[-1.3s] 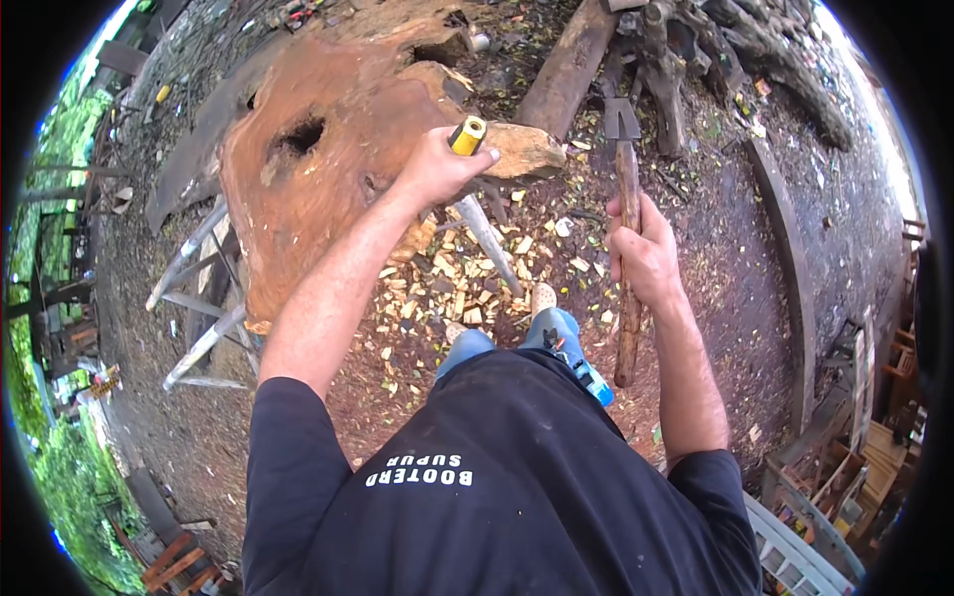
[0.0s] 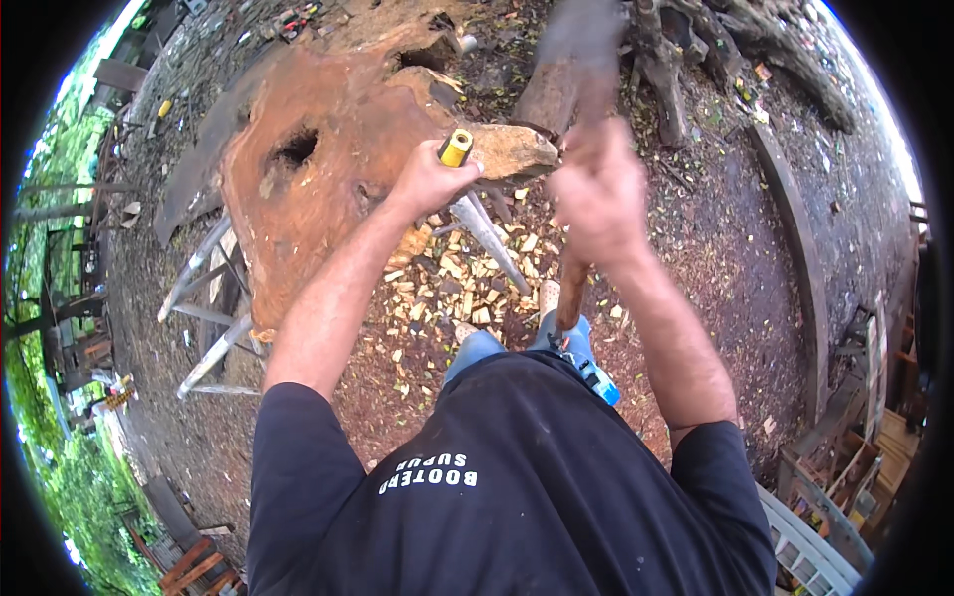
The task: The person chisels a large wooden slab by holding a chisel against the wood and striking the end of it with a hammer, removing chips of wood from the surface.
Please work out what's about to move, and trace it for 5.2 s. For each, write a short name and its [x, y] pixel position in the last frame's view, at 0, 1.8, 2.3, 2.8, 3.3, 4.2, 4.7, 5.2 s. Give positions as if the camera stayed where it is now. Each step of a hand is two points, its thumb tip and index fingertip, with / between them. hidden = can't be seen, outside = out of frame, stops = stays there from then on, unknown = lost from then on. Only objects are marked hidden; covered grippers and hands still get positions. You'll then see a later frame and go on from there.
yellow and black handled chisel: [455, 152] [443, 193] [399, 135] [432, 121] [420, 113] [391, 169] [395, 123] [402, 115]
claw hammer with wooden handle: [590, 142] [498, 215] [543, 214] [586, 177] [581, 178] [454, 175] [537, 128] [568, 81]
left hand: [475, 165]/[465, 169] [472, 185]/[466, 174] [440, 132]/[421, 144] [462, 129]/[445, 141] [454, 119]/[437, 135] [428, 150]/[423, 160] [425, 120]/[418, 134] [431, 118]/[422, 135]
right hand: [558, 172]/[560, 146] [505, 228]/[518, 204] [540, 234]/[548, 221] [568, 192]/[571, 177] [566, 196]/[566, 178] [462, 175]/[475, 148] [527, 143]/[533, 125] [547, 93]/[551, 84]

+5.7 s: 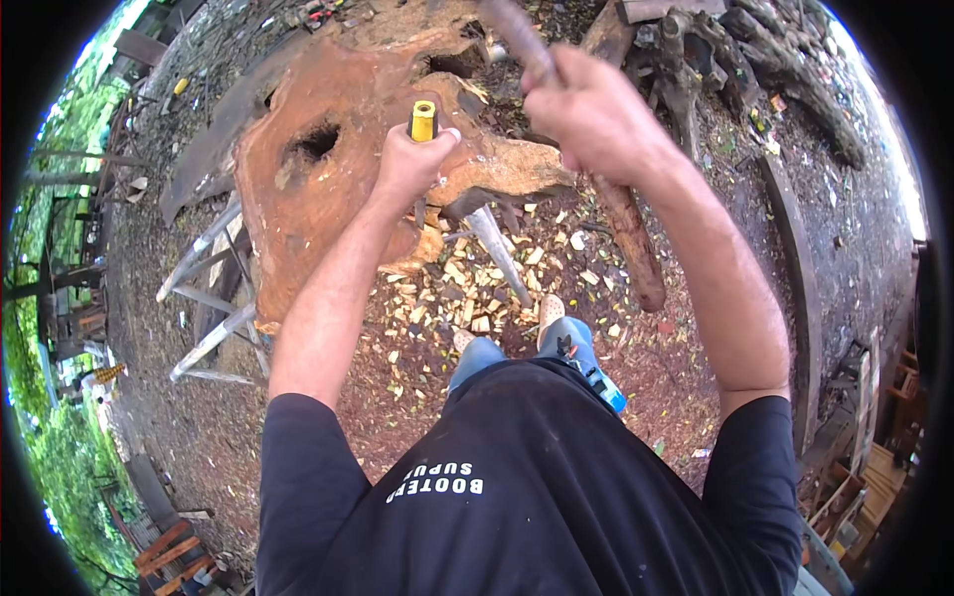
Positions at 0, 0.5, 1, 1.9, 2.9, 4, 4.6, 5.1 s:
yellow and black handled chisel: [423, 125] [420, 127] [424, 129] [426, 146] [408, 135] [421, 107] [428, 123] [411, 137]
claw hammer with wooden handle: [555, 86] [570, 74] [516, 91] [498, 162] [586, 221] [613, 75] [507, 149] [503, 141]
left hand: [456, 127]/[445, 136] [456, 129]/[446, 140] [459, 133]/[444, 139] [456, 151]/[447, 157] [443, 128]/[430, 143] [453, 112]/[437, 128] [454, 118]/[443, 136] [445, 130]/[437, 144]
right hand: [535, 94]/[539, 88] [524, 67]/[534, 67] [504, 116]/[516, 110] [496, 162]/[511, 149] [586, 241]/[575, 218] [572, 92]/[569, 79] [511, 131]/[522, 123] [504, 134]/[514, 125]

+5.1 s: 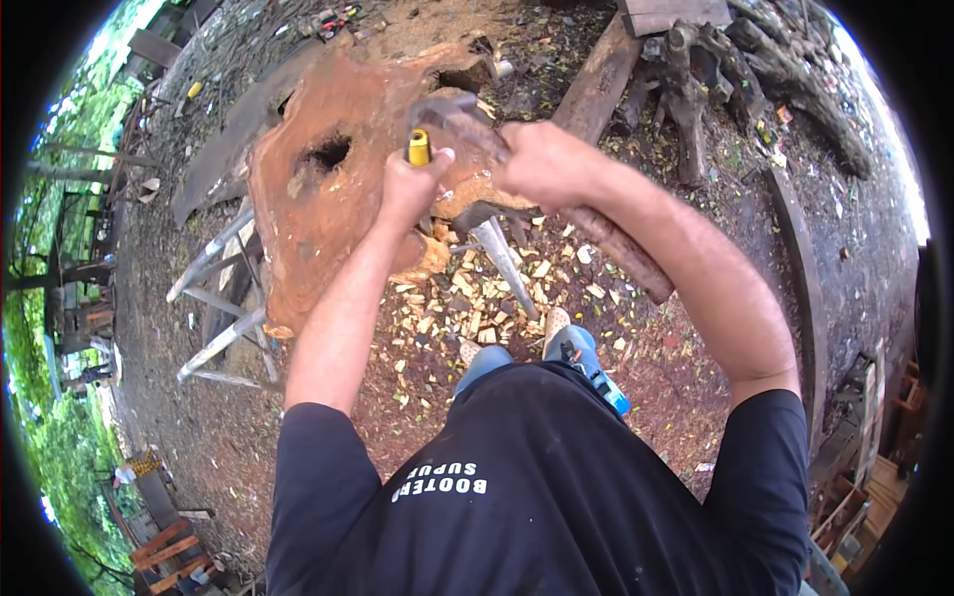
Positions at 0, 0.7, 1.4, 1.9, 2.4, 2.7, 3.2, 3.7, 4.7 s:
yellow and black handled chisel: [419, 150] [425, 143] [421, 152] [419, 158] [499, 270] [556, 314] [397, 150] [395, 165] [408, 166]
claw hammer with wooden handle: [507, 156] [547, 73] [494, 143] [509, 114] [499, 213] [592, 275] [639, 317] [638, 297] [501, 93]
left hand: [451, 143]/[444, 158] [458, 142]/[447, 153] [452, 149]/[442, 158] [454, 154]/[441, 164] [503, 253]/[498, 248] [554, 298]/[550, 283] [434, 144]/[409, 135] [430, 159]/[402, 152] [438, 165]/[414, 163]
right hand: [508, 150]/[518, 140] [512, 78]/[520, 81] [489, 144]/[501, 137] [498, 117]/[515, 107] [493, 225]/[504, 202] [582, 288]/[581, 267] [632, 325]/[627, 307] [632, 304]/[625, 289] [486, 124]/[505, 107]

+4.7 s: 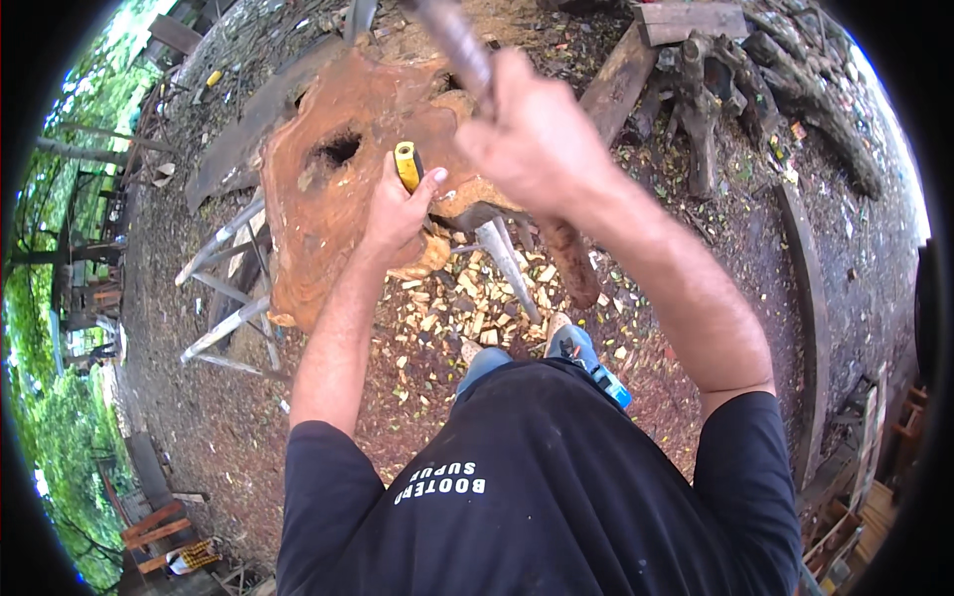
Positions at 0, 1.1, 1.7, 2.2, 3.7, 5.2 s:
yellow and black handled chisel: [408, 170] [399, 192] [400, 194] [405, 197] [416, 201] [398, 204]
claw hammer with wooden handle: [489, 101] [453, 203] [440, 172] [446, 168] [444, 200] [594, 304]
left hand: [437, 170]/[414, 167] [434, 183]/[407, 177] [428, 192]/[407, 180] [428, 199]/[417, 188] [435, 206]/[421, 192] [424, 187]/[422, 204]
right hand: [473, 131]/[493, 114] [465, 211]/[476, 184] [448, 186]/[464, 154] [452, 186]/[466, 152] [448, 213]/[459, 179] [592, 316]/[601, 305]

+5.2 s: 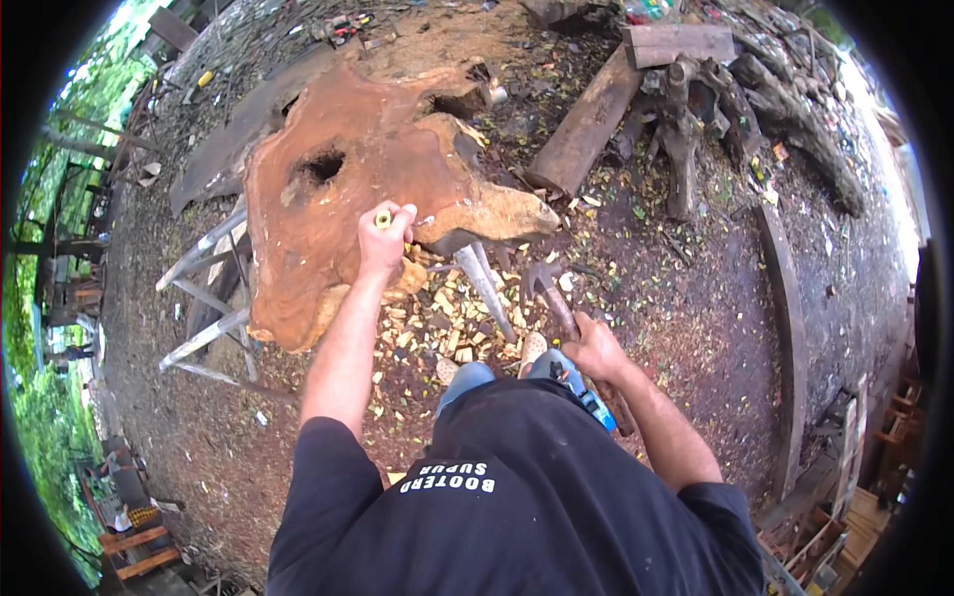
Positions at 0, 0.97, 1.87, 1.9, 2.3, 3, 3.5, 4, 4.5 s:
yellow and black handled chisel: [385, 222] [368, 225] [411, 179] [412, 179] [437, 189] [419, 207] [397, 210] [410, 196] [395, 206]
claw hammer with wooden handle: [571, 328] [583, 330] [582, 347] [581, 348] [576, 340] [509, 245] [467, 236] [471, 209] [456, 191]
left hand: [411, 207]/[408, 223] [378, 180]/[376, 196] [447, 172]/[434, 188] [447, 171]/[435, 189] [468, 195]/[452, 202] [451, 206]/[441, 213] [434, 209]/[423, 214] [441, 196]/[431, 205] [430, 201]/[418, 209]
right hand: [569, 340]/[578, 329] [580, 341]/[587, 330] [574, 360]/[581, 344] [572, 360]/[580, 345] [568, 351]/[573, 334] [513, 264]/[532, 240] [471, 254]/[493, 229] [474, 227]/[498, 199] [463, 208]/[484, 183]

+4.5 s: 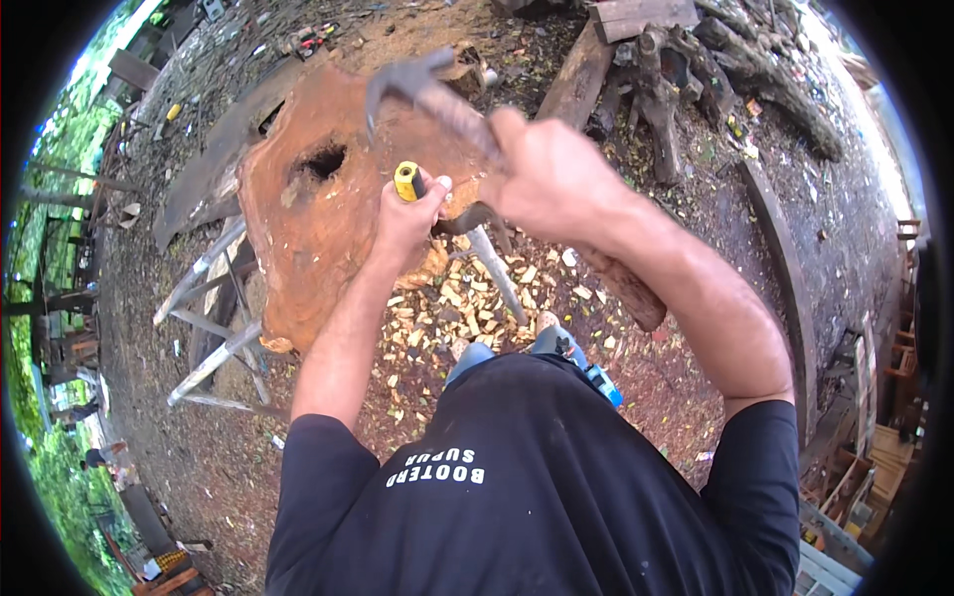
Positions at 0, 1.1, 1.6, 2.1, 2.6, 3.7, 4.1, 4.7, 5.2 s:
yellow and black handled chisel: [410, 185] [402, 193] [401, 195] [402, 197] [399, 200] [411, 196] [403, 201] [398, 206] [420, 227]
claw hammer with wooden handle: [493, 149] [489, 86] [474, 90] [469, 73] [452, 78] [431, 151] [419, 163] [454, 203] [480, 219]
left hand: [446, 176]/[435, 186] [442, 184]/[432, 192] [437, 184]/[429, 194] [438, 186]/[430, 195] [440, 190]/[431, 199] [443, 192]/[434, 198] [436, 196]/[430, 192] [438, 204]/[432, 195] [445, 220]/[441, 217]
right hand: [505, 164]/[518, 140] [472, 123]/[497, 80] [455, 132]/[491, 93] [443, 117]/[465, 83] [439, 131]/[469, 76] [462, 177]/[474, 149] [446, 202]/[461, 171] [472, 219]/[480, 196] [498, 237]/[506, 214]

